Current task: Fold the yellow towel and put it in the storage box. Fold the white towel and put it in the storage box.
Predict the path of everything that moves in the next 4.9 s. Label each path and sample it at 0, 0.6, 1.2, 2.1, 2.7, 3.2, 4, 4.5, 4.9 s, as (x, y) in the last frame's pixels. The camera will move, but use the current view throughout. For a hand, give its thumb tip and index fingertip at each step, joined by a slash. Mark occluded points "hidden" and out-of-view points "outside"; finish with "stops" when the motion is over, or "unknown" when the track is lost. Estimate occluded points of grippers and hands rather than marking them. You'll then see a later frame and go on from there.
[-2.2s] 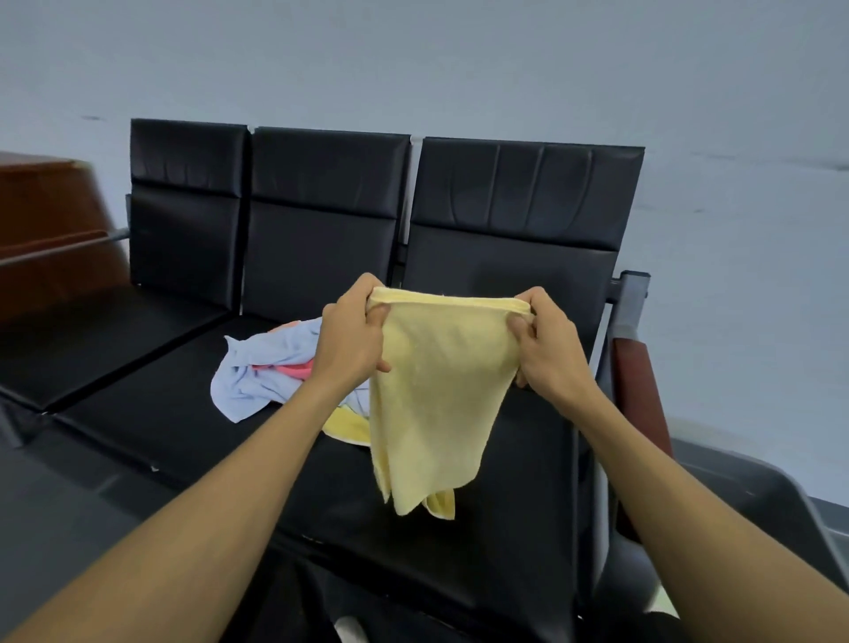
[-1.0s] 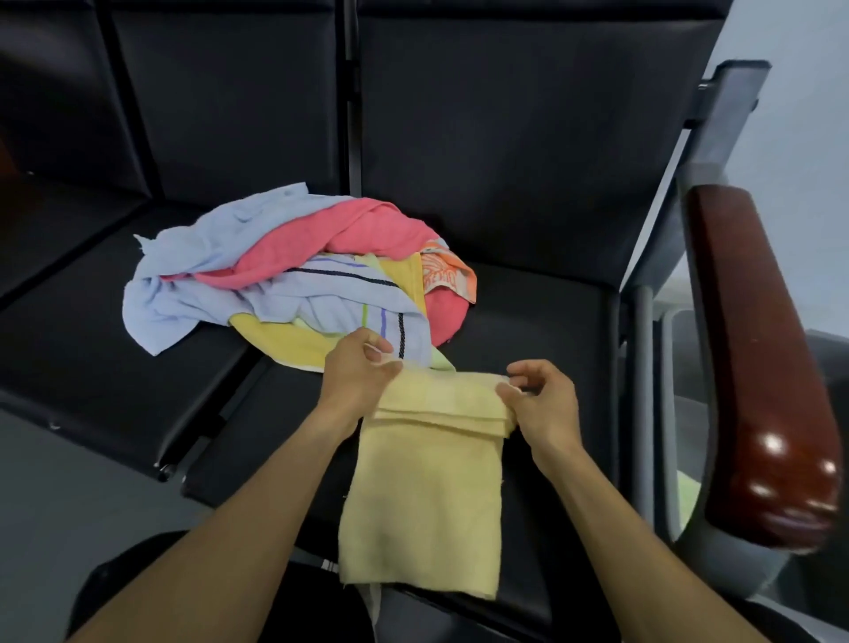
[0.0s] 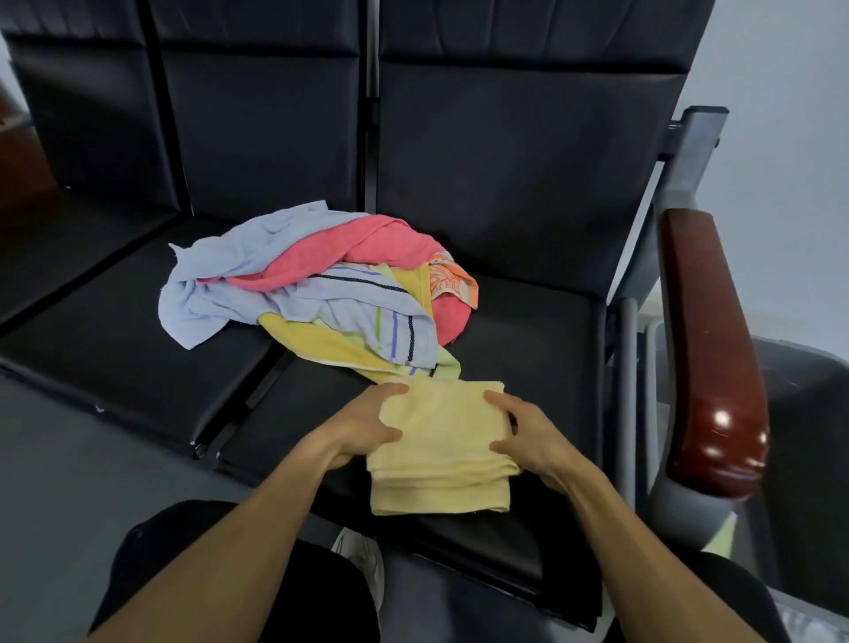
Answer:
pale yellow towel: (442, 444) (438, 460) (441, 452) (453, 439) (465, 364) (649, 299) (724, 455) (678, 504) (678, 504)
left hand: (400, 432)/(409, 384) (434, 412)/(418, 372) (409, 393)/(401, 372) (423, 407)/(416, 382) (441, 358)/(415, 303) (654, 244)/(690, 256) (773, 439)/(785, 417) (790, 432)/(804, 407) (799, 269)/(837, 217)
right hand: (489, 449)/(484, 393) (455, 416)/(468, 382) (499, 398)/(491, 387) (512, 423)/(482, 400) (522, 358)/(503, 308) outside outside outside outside

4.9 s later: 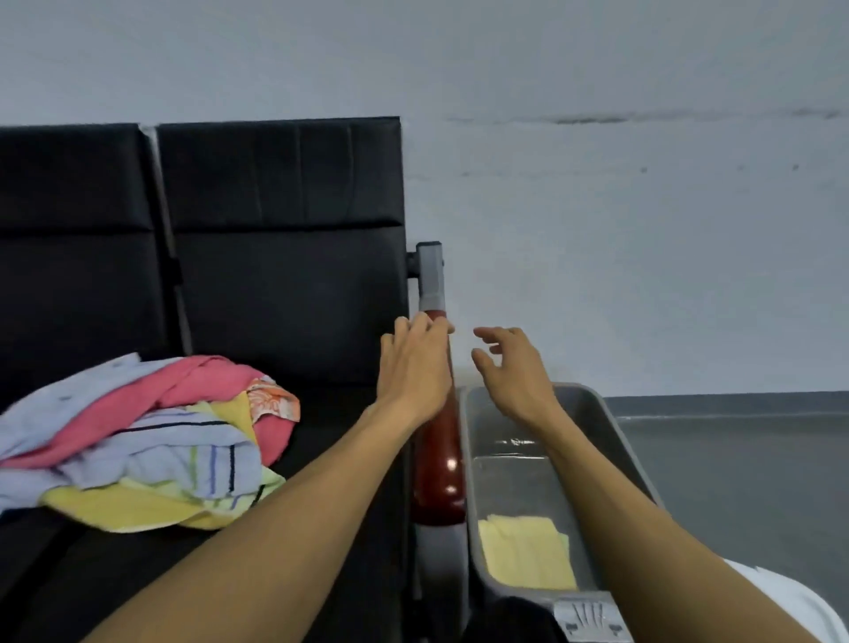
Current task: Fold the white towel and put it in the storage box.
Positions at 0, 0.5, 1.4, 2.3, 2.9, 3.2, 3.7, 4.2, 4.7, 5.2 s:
bluish-white striped towel: (153, 453) (153, 453) (170, 462) (168, 499) (145, 501) (157, 502) (188, 502) (215, 520) (280, 505) (287, 499)
left hand: (440, 351)/(450, 317) (152, 460)/(172, 429) (208, 457)/(217, 468) (246, 483)/(235, 493) (252, 465)/(252, 467) (234, 477)/(246, 475) (262, 460)/(259, 468) (248, 474)/(245, 476) (236, 470)/(246, 463) (246, 451)/(238, 458)
right hand: (474, 347)/(474, 327) (228, 447)/(220, 436) (270, 442)/(247, 440) (299, 447)/(292, 467) (244, 494)/(244, 481) (261, 478)/(263, 446) (261, 476)/(256, 470) (297, 444)/(287, 445) (273, 468)/(276, 435) (267, 458)/(282, 427)

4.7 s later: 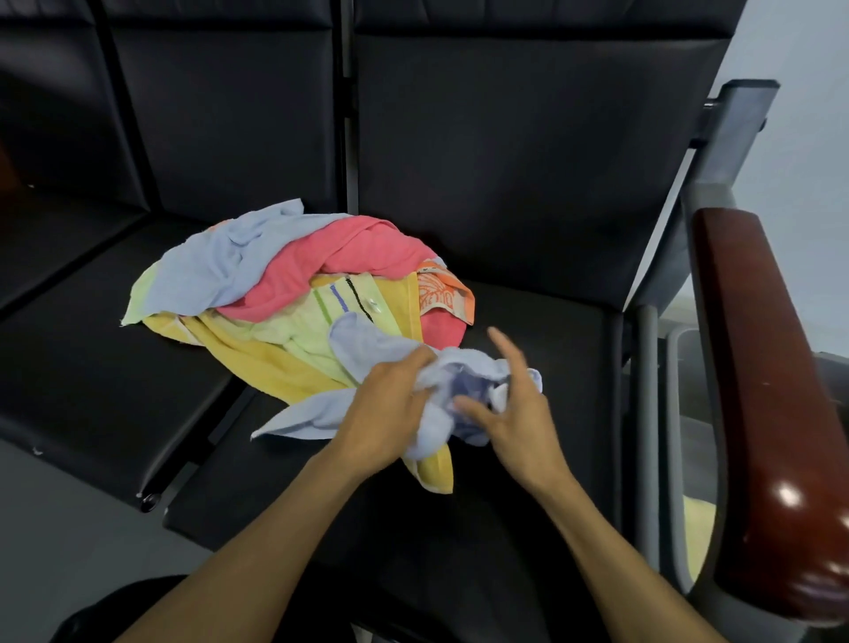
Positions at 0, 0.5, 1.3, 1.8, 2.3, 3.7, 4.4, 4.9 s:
bluish-white striped towel: (418, 391) (424, 388) (431, 395) (425, 395) (395, 399) (362, 398) (364, 398) (345, 335)
left hand: (419, 384)/(436, 382) (433, 363)/(423, 369) (449, 370)/(442, 392) (457, 378)/(457, 401) (340, 357)/(333, 379) (233, 346)/(243, 361) (232, 341)/(244, 347) (182, 247)/(173, 281)
right hand: (463, 394)/(470, 352) (461, 382)/(481, 345) (459, 388)/(456, 405) (461, 381)/(472, 408) (452, 399)/(473, 425) (485, 402)/(494, 408) (503, 398)/(505, 403) (559, 234)/(545, 268)

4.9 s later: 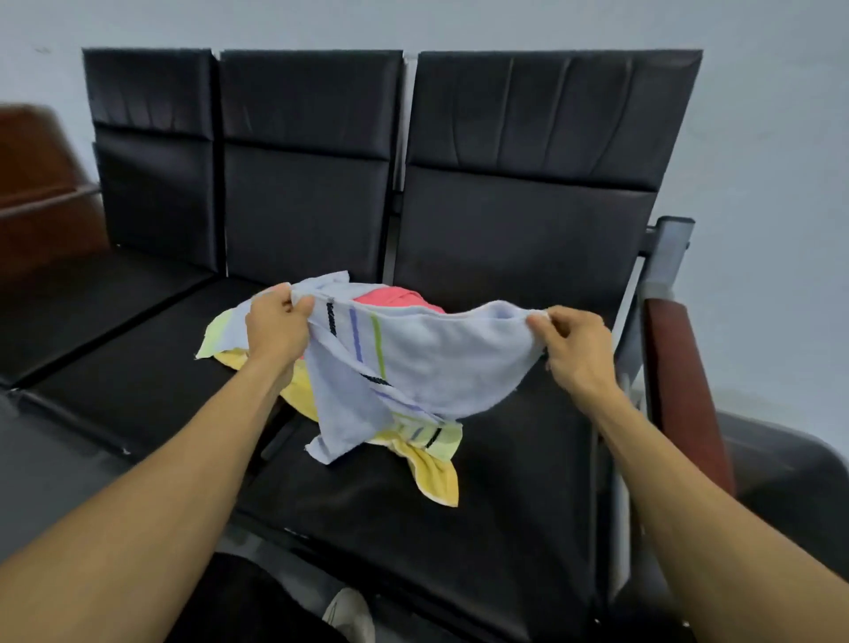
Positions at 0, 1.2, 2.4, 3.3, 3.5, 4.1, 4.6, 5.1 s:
bluish-white striped towel: (405, 361) (433, 486) (440, 539) (441, 538) (444, 536) (421, 524) (413, 511) (430, 393)
left hand: (303, 298)/(298, 318) (316, 333)/(311, 354) (445, 427)/(438, 432) (442, 444)/(436, 441) (432, 445)/(431, 441) (379, 412)/(384, 407) (391, 396)/(394, 396) (379, 297)/(379, 302)
right hand: (542, 305)/(534, 325) (564, 345)/(559, 372) (448, 429)/(449, 433) (460, 450)/(450, 416) (464, 449)/(462, 432) (468, 426)/(474, 432) (477, 414)/(480, 404) (504, 296)/(513, 306)

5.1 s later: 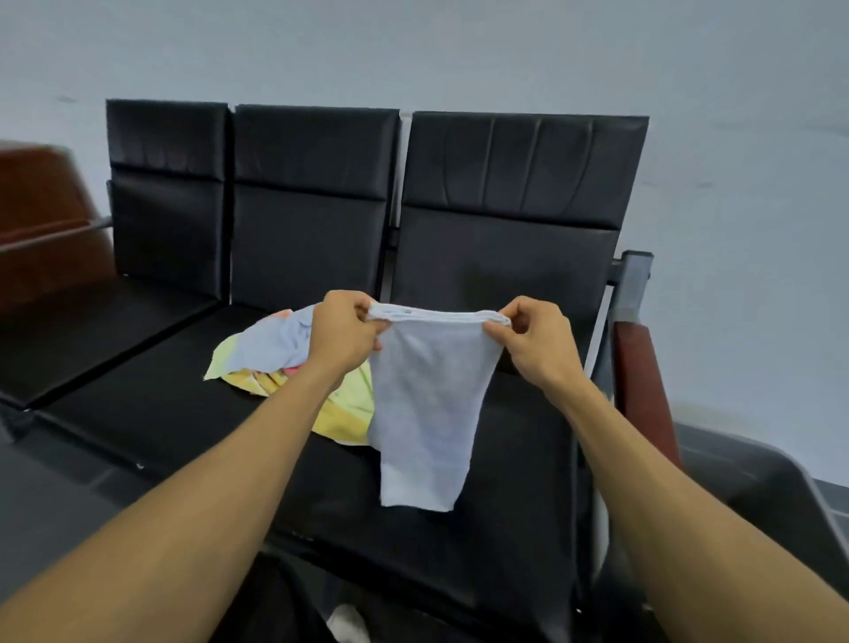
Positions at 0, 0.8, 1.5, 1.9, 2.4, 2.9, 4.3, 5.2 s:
bluish-white striped towel: (427, 398) (449, 373) (450, 536) (437, 560) (429, 542) (432, 534) (435, 536) (442, 543)
left hand: (384, 317)/(384, 322) (392, 307)/(378, 324) (412, 387)/(396, 403) (425, 408)/(421, 414) (420, 460)/(413, 439) (414, 466)/(421, 458) (418, 495)/(427, 479) (433, 466)/(428, 469)
right hand: (488, 316)/(496, 324) (522, 301)/(524, 313) (506, 382)/(509, 388) (497, 417)/(497, 426) (478, 474)/(490, 451) (491, 496)/(475, 484) (475, 509)/(477, 477) (473, 474)/(470, 480)

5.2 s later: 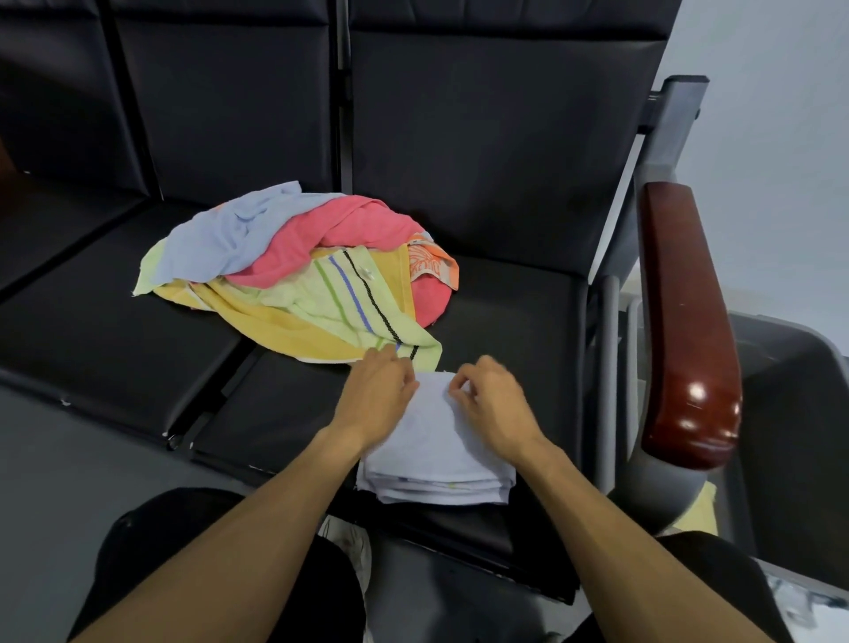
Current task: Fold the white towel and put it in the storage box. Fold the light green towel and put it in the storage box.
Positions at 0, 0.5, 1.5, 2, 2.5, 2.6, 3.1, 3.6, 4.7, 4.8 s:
bluish-white striped towel: (435, 444) (439, 448) (459, 347) (756, 270) (764, 411) (741, 442) (675, 487) stops
light green striped towel: (338, 297) (338, 297) (338, 297) (338, 297) (338, 297) (338, 297) (338, 297) (338, 297) (327, 297) (341, 316)
left hand: (412, 381)/(406, 385) (412, 383)/(400, 368) (433, 336)/(438, 299) (776, 227)/(801, 214) (790, 401)/(792, 374) (771, 413)/(768, 390) (804, 348)/(817, 327) (466, 238)/(481, 209) (434, 321)/(432, 327) (456, 339)/(456, 345)
right hand: (461, 388)/(457, 396) (467, 387)/(476, 368) (509, 342)/(494, 296) outside outside outside outside (551, 220)/(551, 192) (472, 323)/(462, 307) (469, 319)/(463, 326)

